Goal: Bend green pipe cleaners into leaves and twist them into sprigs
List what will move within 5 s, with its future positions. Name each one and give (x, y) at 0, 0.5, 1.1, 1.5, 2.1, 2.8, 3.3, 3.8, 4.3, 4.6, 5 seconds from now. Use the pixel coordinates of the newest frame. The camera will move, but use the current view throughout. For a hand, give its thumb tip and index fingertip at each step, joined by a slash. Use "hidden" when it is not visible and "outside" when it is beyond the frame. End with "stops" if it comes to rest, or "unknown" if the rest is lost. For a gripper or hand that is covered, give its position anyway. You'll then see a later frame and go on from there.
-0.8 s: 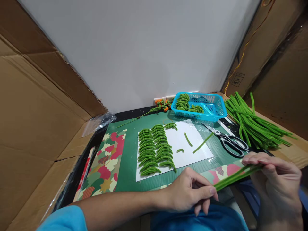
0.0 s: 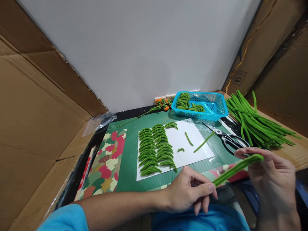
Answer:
folded green pipe cleaners: (234, 171) (229, 173) (221, 174) (214, 178) (210, 174) (208, 166) (210, 165) (212, 165) (215, 168) stops
left hand: (219, 185)/(216, 202) (221, 185)/(215, 202) (219, 181)/(224, 187) (222, 184)/(222, 190) (218, 179)/(216, 186) (203, 162)/(207, 166) (204, 162)/(207, 163) (204, 162)/(207, 163) (207, 163)/(204, 165) (206, 163)/(202, 167) (208, 164)/(202, 169)
right hand: (260, 153)/(249, 151) (254, 156)/(249, 154) (231, 150)/(230, 150) (219, 150)/(218, 150) (211, 161)/(211, 157) (214, 168)/(211, 171) (212, 167)/(210, 168) (213, 167)/(211, 171) (216, 169)/(214, 172) (217, 170)/(213, 167) (223, 172)/(216, 171)

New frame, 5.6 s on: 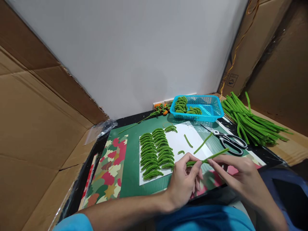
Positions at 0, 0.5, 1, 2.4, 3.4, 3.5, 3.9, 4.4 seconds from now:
folded green pipe cleaners: (206, 161) (207, 161) (205, 163) (206, 157) (203, 165) (203, 165) (205, 172) (196, 150)
left hand: (203, 162)/(200, 168) (206, 161)/(205, 167) (208, 162)/(201, 165) (209, 155)/(201, 158) (204, 167)/(202, 169) (202, 169)/(201, 171) (196, 170)/(199, 177) (199, 150)/(191, 154)
right hand: (211, 163)/(209, 168) (214, 169)/(206, 165) (216, 168)/(209, 168) (215, 165)/(210, 158) (212, 167)/(203, 167) (213, 168)/(202, 167) (206, 165)/(200, 167) (208, 155)/(203, 154)

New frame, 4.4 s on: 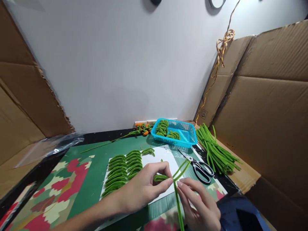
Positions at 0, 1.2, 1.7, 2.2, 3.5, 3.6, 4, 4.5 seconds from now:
folded green pipe cleaners: (174, 181) (178, 191) (183, 197) (178, 189) (188, 181) (186, 181) (172, 188) (177, 188)
left hand: (176, 180)/(168, 185) (176, 195)/(171, 197) (170, 202)/(171, 207) (178, 193)/(175, 195) (179, 182)/(173, 181) (178, 177)/(170, 177) (177, 172)/(167, 175) (179, 183)/(180, 180)
right hand: (185, 187)/(180, 185) (186, 192)/(181, 192) (183, 197)/(177, 195) (178, 190)/(178, 201) (192, 179)/(187, 180) (187, 181)/(181, 185) (166, 192)/(163, 200) (171, 194)/(172, 205)

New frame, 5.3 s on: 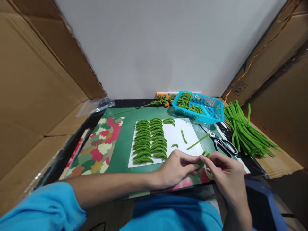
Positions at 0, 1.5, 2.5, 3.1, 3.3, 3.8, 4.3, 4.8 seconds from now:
folded green pipe cleaners: (202, 162) (200, 162) (196, 153) (197, 157) (197, 157) (196, 159) (191, 152) (193, 155)
left hand: (204, 169)/(211, 167) (201, 171)/(194, 172) (199, 155)/(192, 160) (200, 161)/(190, 164) (201, 163)/(190, 166) (202, 165)/(192, 167) (196, 154)/(191, 152) (193, 152)/(191, 153)
right hand: (202, 158)/(208, 168) (202, 154)/(202, 158) (200, 150)/(197, 148) (198, 150)/(198, 160) (198, 149)/(198, 160) (197, 151)/(197, 162) (199, 149)/(202, 143) (199, 150)/(204, 148)

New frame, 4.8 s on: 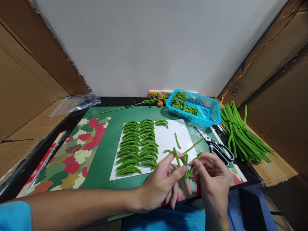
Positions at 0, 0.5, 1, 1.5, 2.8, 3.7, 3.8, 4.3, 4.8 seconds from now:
folded green pipe cleaners: (187, 167) (186, 172) (186, 173) (186, 169) (180, 170) (189, 170) (188, 170) (184, 169) (182, 170)
left hand: (188, 164)/(185, 164) (189, 171)/(188, 177) (188, 169)/(186, 182) (188, 167)/(186, 172) (189, 174)/(184, 179) (194, 174)/(189, 179) (193, 171)/(187, 177) stops
right hand: (194, 161)/(200, 157) (192, 167)/(191, 163) (192, 171)/(189, 165) (194, 170)/(196, 159) (196, 175)/(186, 167) (200, 169)/(191, 158) (199, 169)/(192, 163) (195, 172)/(193, 175) (195, 175)/(195, 180)

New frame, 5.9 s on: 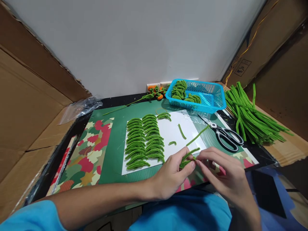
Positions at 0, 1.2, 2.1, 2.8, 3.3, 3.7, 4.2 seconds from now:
folded green pipe cleaners: (188, 160) (188, 160) (189, 159) (185, 160) (186, 162) (184, 166) (186, 170)
left hand: (196, 162)/(190, 166) (200, 164)/(193, 168) (198, 162)/(195, 163) (196, 159)/(195, 163) (197, 163)/(199, 166) (200, 168)/(194, 170) (206, 179)/(200, 179)
right hand: (200, 163)/(196, 163) (201, 162)/(201, 167) (203, 157)/(196, 156) (197, 156)/(200, 168) (196, 156)/(203, 176) (210, 174)/(198, 164) (216, 183)/(202, 172)

